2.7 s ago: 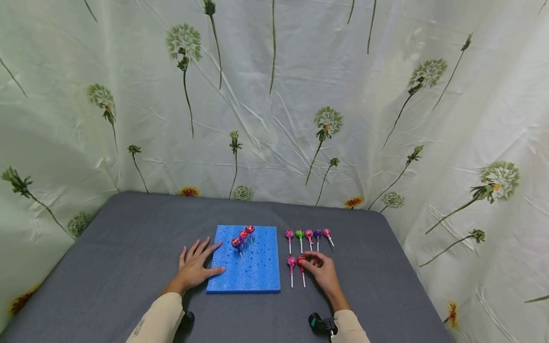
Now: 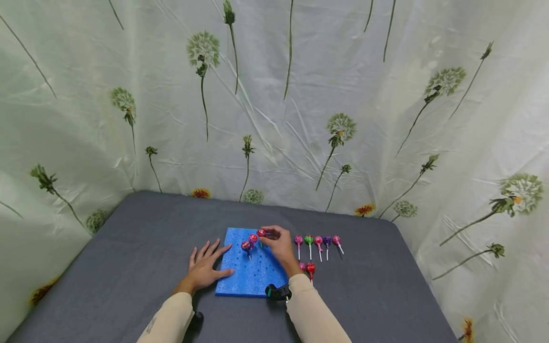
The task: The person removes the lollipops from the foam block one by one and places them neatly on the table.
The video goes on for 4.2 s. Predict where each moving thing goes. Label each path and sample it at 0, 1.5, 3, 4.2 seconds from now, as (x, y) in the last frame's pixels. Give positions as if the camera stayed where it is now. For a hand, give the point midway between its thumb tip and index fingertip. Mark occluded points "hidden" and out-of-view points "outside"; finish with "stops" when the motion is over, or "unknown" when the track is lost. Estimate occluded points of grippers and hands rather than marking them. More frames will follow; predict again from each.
red lollipop with green stick: (261, 234) (271, 231) (301, 247) (322, 266)
right hand: (257, 235) (268, 231) (298, 246) (319, 265)

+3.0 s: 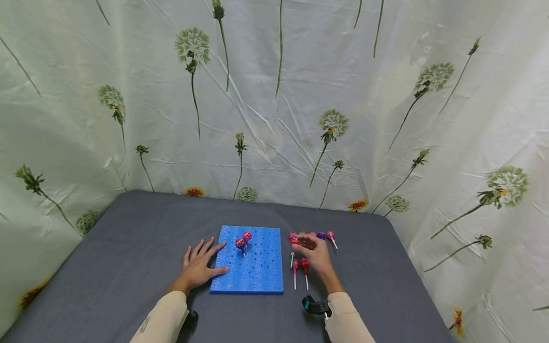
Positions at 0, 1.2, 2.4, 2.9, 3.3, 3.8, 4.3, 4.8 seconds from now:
red lollipop with green stick: (294, 244) (316, 262) (319, 267) (318, 267) (319, 266) (318, 267) stops
right hand: (292, 243) (313, 261) (315, 264) (314, 264) (315, 263) (315, 264) (318, 260) (302, 246)

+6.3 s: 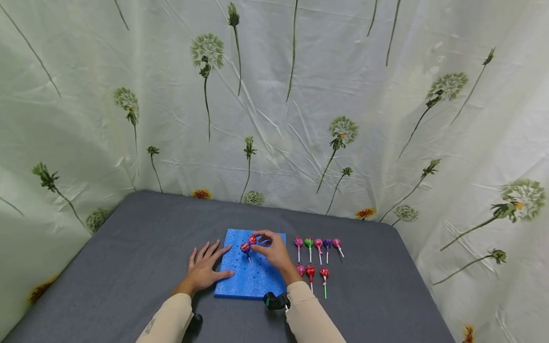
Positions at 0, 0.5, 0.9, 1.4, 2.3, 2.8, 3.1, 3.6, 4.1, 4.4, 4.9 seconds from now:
pink lollipop: (252, 241) (253, 241) (256, 241) (264, 239) (288, 248) (300, 250) (309, 253) (320, 259) (331, 263) (338, 269) (335, 273)
right hand: (249, 242) (248, 243) (250, 242) (260, 240) (285, 247) (298, 249) (308, 250) (320, 256) (331, 261) (337, 266) (333, 269)

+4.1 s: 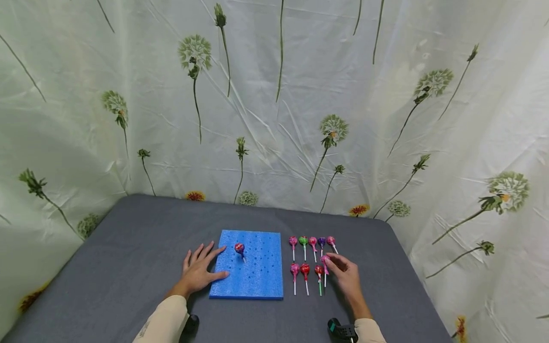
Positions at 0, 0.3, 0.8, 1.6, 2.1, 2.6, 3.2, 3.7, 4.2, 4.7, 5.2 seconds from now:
pink lollipop: (325, 261) (332, 266) (329, 270) stops
right hand: (325, 259) (331, 263) (327, 266) (326, 268) (329, 266) (332, 255) (294, 248) (268, 247) (244, 248) (235, 250) (235, 252)

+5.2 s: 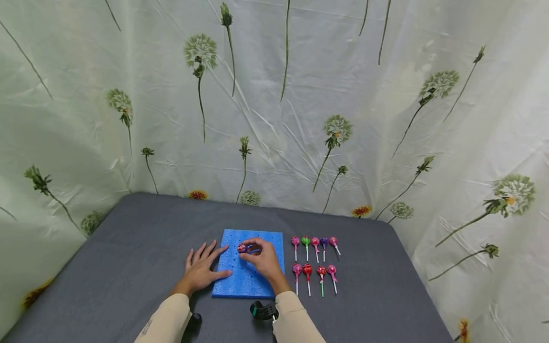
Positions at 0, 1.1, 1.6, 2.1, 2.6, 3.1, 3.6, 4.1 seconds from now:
purple and red lollipop: (242, 250) (273, 246) (295, 244) (309, 251) (325, 257) (340, 263) (344, 269) (341, 270)
right hand: (238, 251) (269, 246) (292, 245) (307, 251) (324, 256) (338, 261) (343, 268) (341, 270)

